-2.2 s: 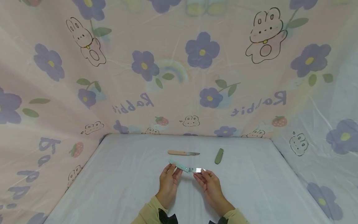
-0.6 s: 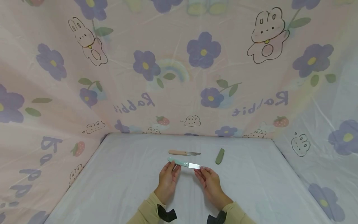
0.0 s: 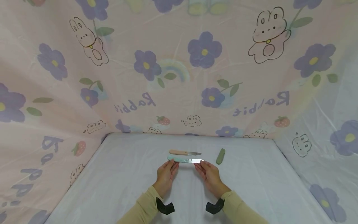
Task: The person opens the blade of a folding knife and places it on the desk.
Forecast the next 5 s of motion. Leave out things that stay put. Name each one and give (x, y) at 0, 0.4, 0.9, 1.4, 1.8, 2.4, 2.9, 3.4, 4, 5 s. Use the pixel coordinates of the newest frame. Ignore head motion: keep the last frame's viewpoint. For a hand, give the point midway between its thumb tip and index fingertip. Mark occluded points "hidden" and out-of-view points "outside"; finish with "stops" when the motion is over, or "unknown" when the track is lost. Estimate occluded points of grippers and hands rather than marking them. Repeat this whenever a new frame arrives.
left hand: (174, 161) (174, 161) (174, 160) (174, 159) (175, 159) (175, 159) (179, 160) (194, 156) (210, 155) (219, 159)
right hand: (203, 162) (202, 161) (201, 161) (201, 160) (200, 159) (200, 159) (200, 159) (213, 154) (233, 155) (229, 158)

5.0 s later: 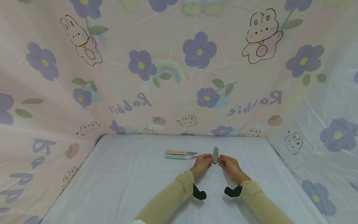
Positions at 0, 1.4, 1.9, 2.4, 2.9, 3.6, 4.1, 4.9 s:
olive green folding knife: (215, 156) (213, 156) (211, 158) (208, 160) (204, 166) (198, 174) (195, 181) (193, 182)
left hand: (215, 158) (215, 159) (216, 159) (211, 155) (204, 158) (198, 166) (196, 172) (192, 173)
right hand: (224, 157) (220, 160) (220, 160) (215, 158) (208, 162) (202, 171) (199, 176) (200, 177)

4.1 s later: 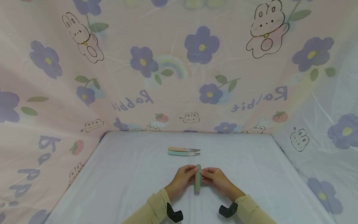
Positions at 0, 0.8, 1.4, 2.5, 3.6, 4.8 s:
olive green folding knife: (198, 178) (196, 179) (197, 186) (190, 179) (185, 168) (183, 163)
left hand: (199, 169) (195, 171) (198, 176) (185, 168) (174, 163) (170, 161)
right hand: (202, 174) (203, 174) (202, 177) (206, 174) (206, 168) (202, 166)

